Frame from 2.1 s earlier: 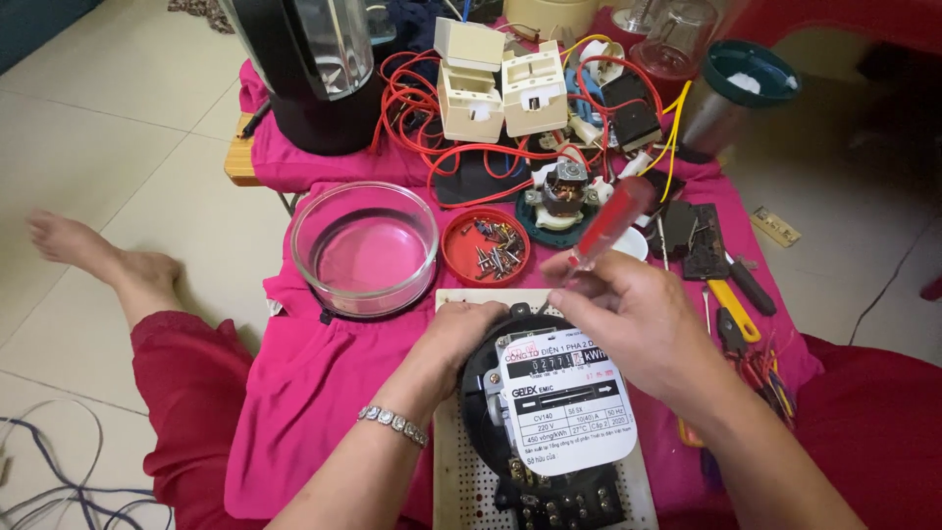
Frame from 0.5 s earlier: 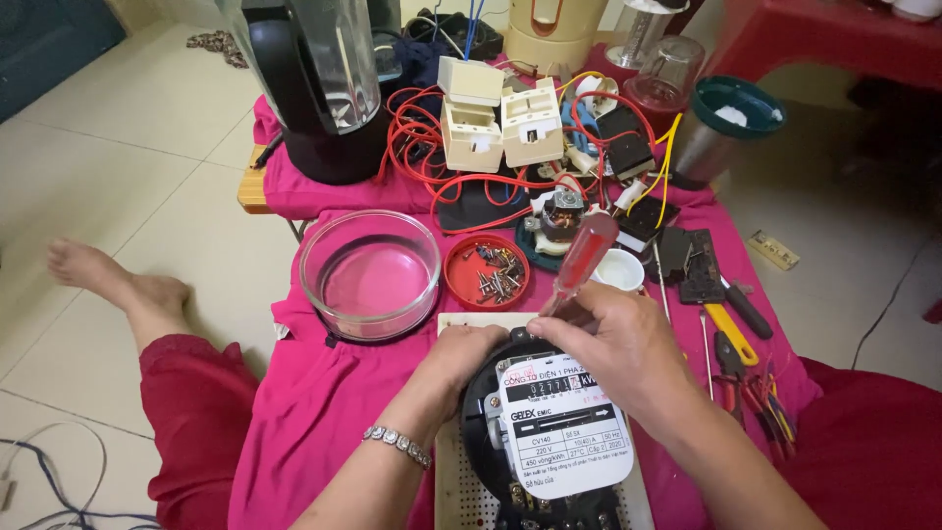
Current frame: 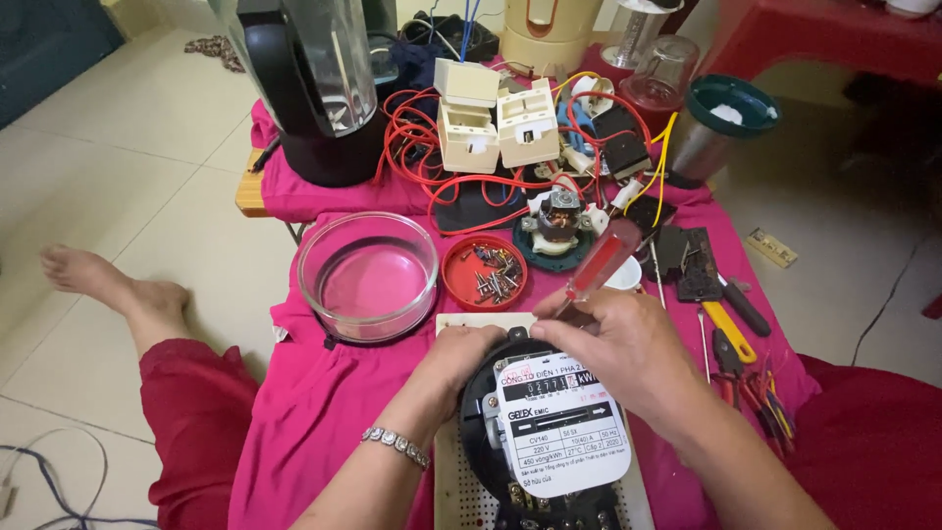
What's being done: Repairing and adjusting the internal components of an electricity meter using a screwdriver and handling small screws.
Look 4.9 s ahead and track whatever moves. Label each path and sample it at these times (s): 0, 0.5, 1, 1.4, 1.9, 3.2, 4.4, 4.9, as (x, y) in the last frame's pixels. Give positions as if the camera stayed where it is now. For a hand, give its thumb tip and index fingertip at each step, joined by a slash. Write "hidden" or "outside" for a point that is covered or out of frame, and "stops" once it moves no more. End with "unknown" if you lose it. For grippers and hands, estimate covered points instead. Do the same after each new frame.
long red-handled screwdriver: (571, 296) (563, 300) (762, 289) (767, 347) (668, 274) (704, 241) (643, 242) (628, 244)
left hand: (504, 333)/(500, 344) (505, 336)/(501, 347) (495, 336)/(500, 360) (497, 339)/(502, 363) (503, 337)/(499, 350) (504, 337)/(505, 353) (508, 327)/(508, 342) (510, 331)/(511, 329)
right hand: (545, 335)/(536, 321) (536, 330)/(532, 323) (684, 282)/(676, 274) (716, 333)/(704, 333) (611, 309)/(627, 297) (618, 315)/(618, 305) (552, 304)/(557, 297) (537, 311)/(540, 302)

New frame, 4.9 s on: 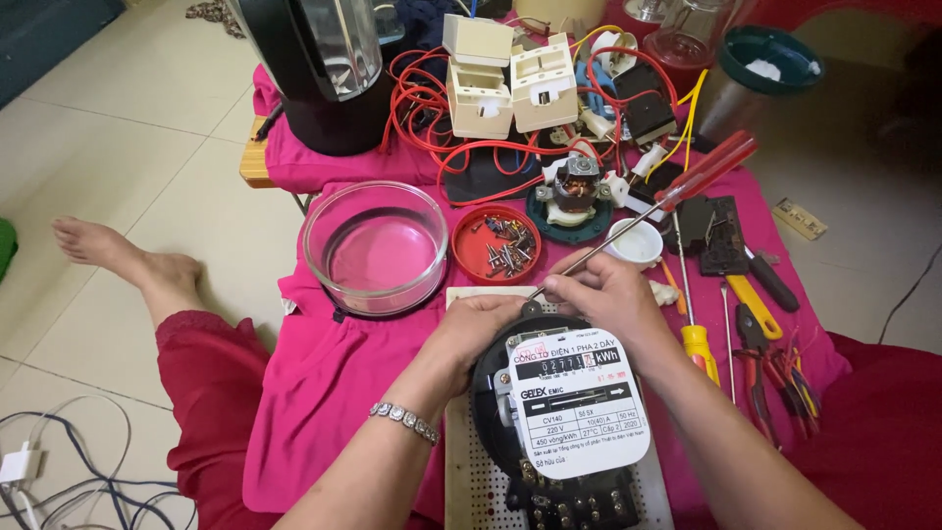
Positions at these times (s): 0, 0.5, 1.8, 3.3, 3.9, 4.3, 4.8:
long red-handled screwdriver: (651, 212) (641, 208) (635, 212) (705, 243) (685, 243) (663, 255) (643, 254)
left hand: (523, 303)/(524, 301) (522, 306)/(525, 303) (518, 304)/(522, 301) (509, 293)/(520, 308) (512, 299)/(516, 319) stops
right hand: (551, 284)/(554, 274) (547, 285)/(554, 276) (548, 277)/(553, 267) (647, 251)/(646, 246) (607, 289)/(608, 276) (588, 299)/(585, 286) (578, 303)/(574, 291)

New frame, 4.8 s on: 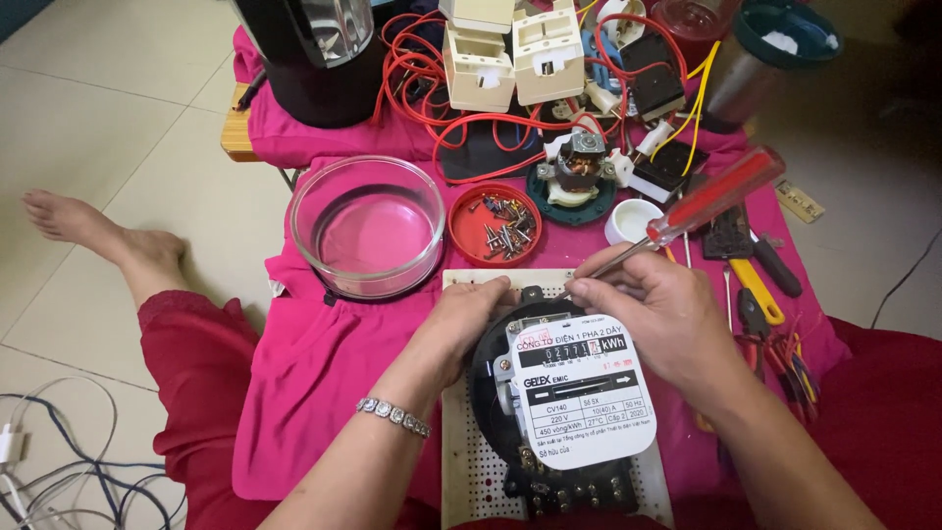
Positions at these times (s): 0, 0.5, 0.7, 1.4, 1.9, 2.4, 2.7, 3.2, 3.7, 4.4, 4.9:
long red-handled screwdriver: (651, 240) (637, 235) (620, 233) (583, 246) (574, 252) (594, 244) (593, 240) (573, 242) (582, 239) (596, 245) (593, 258)
left hand: (505, 284)/(517, 303) (502, 286)/(515, 304) (501, 285)/(514, 302) (506, 285)/(513, 304) (505, 286)/(508, 301) (503, 287)/(511, 302) (503, 288)/(513, 303) (505, 290)/(513, 305) (514, 288)/(518, 304) (528, 306)/(527, 291) (524, 307)/(533, 321)
right hand: (580, 291)/(576, 277) (574, 291)/(575, 279) (568, 292)/(572, 283) (546, 295)/(548, 290) (558, 299)/(553, 286) (549, 287)/(544, 267) (560, 289)/(553, 281) (551, 289)/(546, 285) (546, 281)/(548, 278) (579, 255)/(581, 222) (567, 271)/(570, 221)

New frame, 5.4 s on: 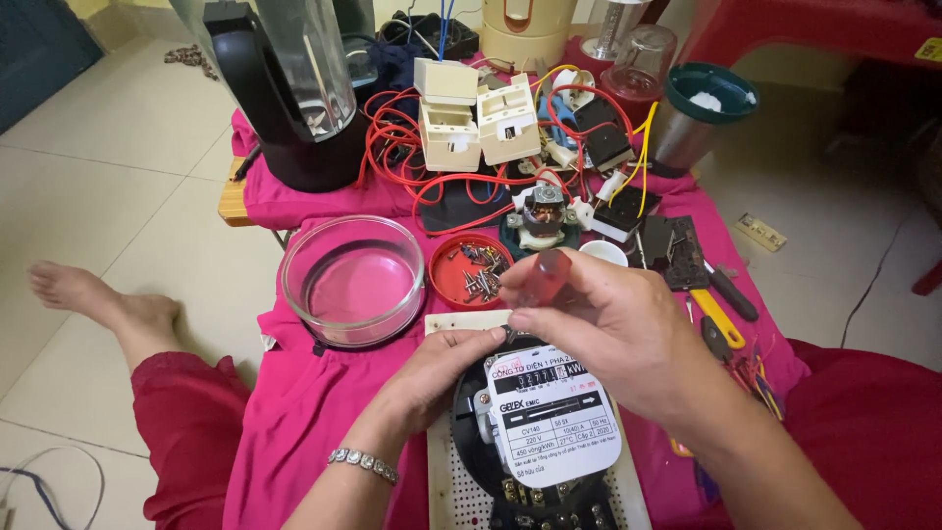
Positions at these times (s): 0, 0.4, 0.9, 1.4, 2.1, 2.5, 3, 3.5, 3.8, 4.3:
black electricity meter with white faceplate: (542, 427) (535, 435) (537, 431) (545, 414) (545, 410) (544, 413) (544, 418) (541, 404) (535, 361) (531, 349)
long red-handled screwdriver: (533, 299) (544, 290) (540, 273) (550, 283) (551, 279) (572, 266) (650, 290) (680, 306) (660, 300) (656, 328)
left hand: (496, 336)/(503, 361) (498, 341)/(505, 365) (495, 339)/(507, 353) (494, 330)/(511, 338) (497, 331)/(509, 338) (495, 332)/(511, 340) (501, 334)/(514, 340) (484, 326)/(494, 329) (456, 312)/(461, 305) (455, 313)/(452, 302)
right hand: (524, 325)/(509, 294) (526, 307)/(527, 273) (529, 290)/(519, 228) (533, 295)/(529, 280) (534, 290)/(538, 257) (564, 270)/(566, 242) (662, 286)/(667, 260) (759, 331)/(727, 319) (704, 349)/(685, 314) (680, 379)/(677, 347)

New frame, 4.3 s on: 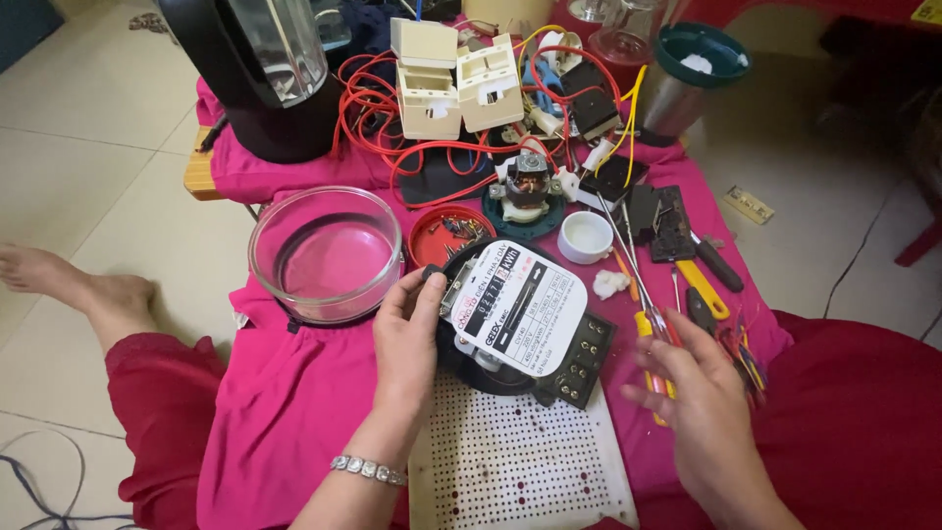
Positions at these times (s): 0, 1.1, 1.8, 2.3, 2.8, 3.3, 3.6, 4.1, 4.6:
black electricity meter with white faceplate: (515, 319) (540, 319) (553, 319) (551, 317) (534, 301) (526, 304) stops
long red-handled screwdriver: (642, 294) (623, 247) (631, 232) (670, 306) (605, 488) (567, 509) (540, 481) (539, 480) (538, 466)
left hand: (437, 284)/(435, 274) (466, 317)/(450, 284) (477, 324)/(475, 303) (472, 329)/(470, 285) (455, 324)/(453, 285) (444, 332)/(451, 290) stops
right hand: (665, 344)/(663, 314) (637, 277)/(643, 252) (636, 261)/(642, 232) (696, 384)/(690, 321) outside/(629, 491) outside/(585, 501) (555, 529)/(549, 463) outside/(551, 466) (566, 503)/(534, 465)

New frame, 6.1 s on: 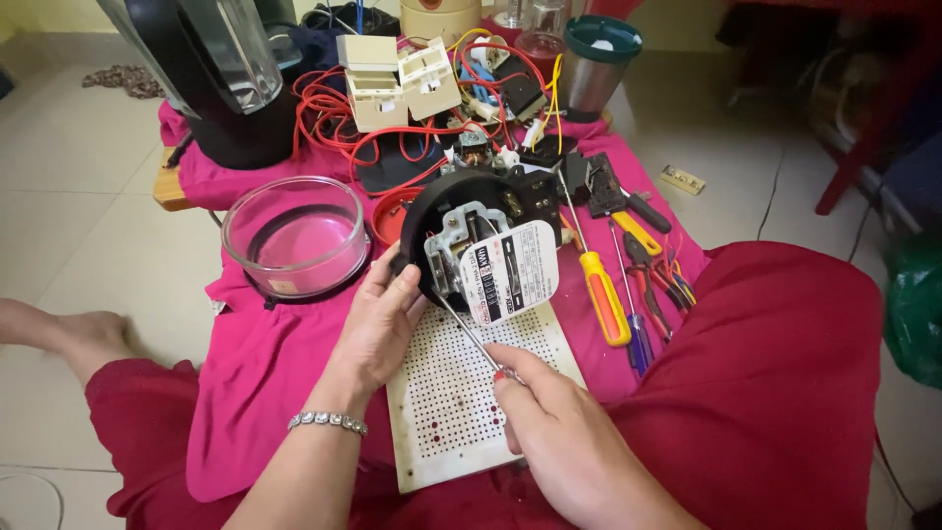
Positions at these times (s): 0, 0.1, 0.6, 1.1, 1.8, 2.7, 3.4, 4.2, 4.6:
black electricity meter with white faceplate: (483, 243) (483, 244) (481, 243) (482, 244) (484, 249) (487, 254) (476, 244) (458, 277) (452, 289)
long red-handled screwdriver: (493, 367) (492, 366) (494, 364) (493, 365) (492, 364) (492, 375) (492, 358) (587, 282) (573, 226)
left hand: (413, 274)/(414, 240) (414, 273)/(413, 241) (413, 273)/(414, 240) (413, 274)/(414, 240) (418, 278)/(417, 240) (417, 278)/(419, 241) (406, 270)/(409, 241) (371, 215)/(398, 234) (395, 204)/(405, 235)
right hand: (511, 384)/(489, 358) (508, 381)/(487, 356) (508, 378)/(485, 356) (507, 383)/(490, 358) (503, 373)/(473, 362) (499, 363)/(461, 375) (512, 354)/(467, 382) (588, 304)/(592, 292) (545, 240)/(544, 241)

